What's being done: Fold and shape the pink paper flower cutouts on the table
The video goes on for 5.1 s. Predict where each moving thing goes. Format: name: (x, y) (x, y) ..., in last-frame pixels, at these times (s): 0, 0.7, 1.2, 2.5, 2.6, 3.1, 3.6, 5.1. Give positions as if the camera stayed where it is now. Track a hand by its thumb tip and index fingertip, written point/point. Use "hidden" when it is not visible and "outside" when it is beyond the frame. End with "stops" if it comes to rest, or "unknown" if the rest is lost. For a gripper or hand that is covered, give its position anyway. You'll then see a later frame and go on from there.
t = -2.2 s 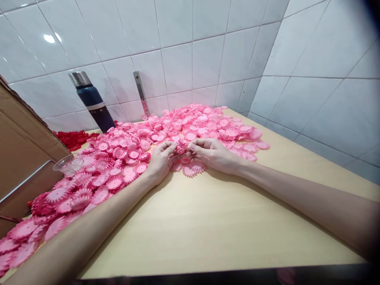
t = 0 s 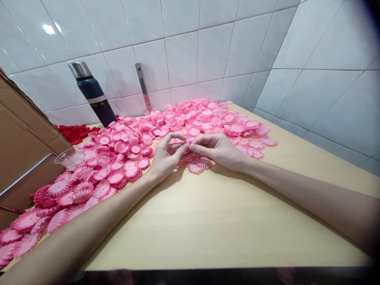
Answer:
small stack of pink paper flower cutouts: (187, 147) (188, 146) (188, 143) (184, 144) (184, 144) (183, 144) (179, 145) (185, 142)
single pink paper flower cutout: hidden hidden hidden hidden hidden (196, 141) (219, 127) hidden
left hand: (193, 146)/(186, 142) (192, 144)/(185, 141) (188, 143)/(188, 144) (181, 138)/(179, 141) (180, 138)/(178, 141) (184, 139)/(181, 145) (181, 138)/(180, 143) (182, 138)/(179, 140)
right hand: (192, 148)/(188, 151) (191, 146)/(190, 151) (191, 143)/(191, 148) (195, 139)/(196, 143) (195, 138)/(196, 142) (198, 133)/(201, 138) (226, 111)/(227, 118) (191, 140)/(191, 146)

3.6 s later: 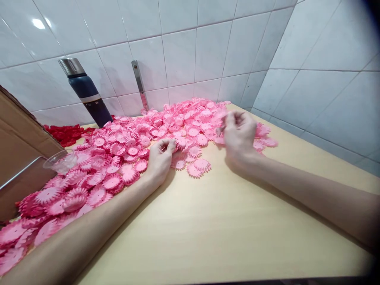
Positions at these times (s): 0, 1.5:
right hand: (228, 111)/(228, 119) (192, 142)/(192, 148)

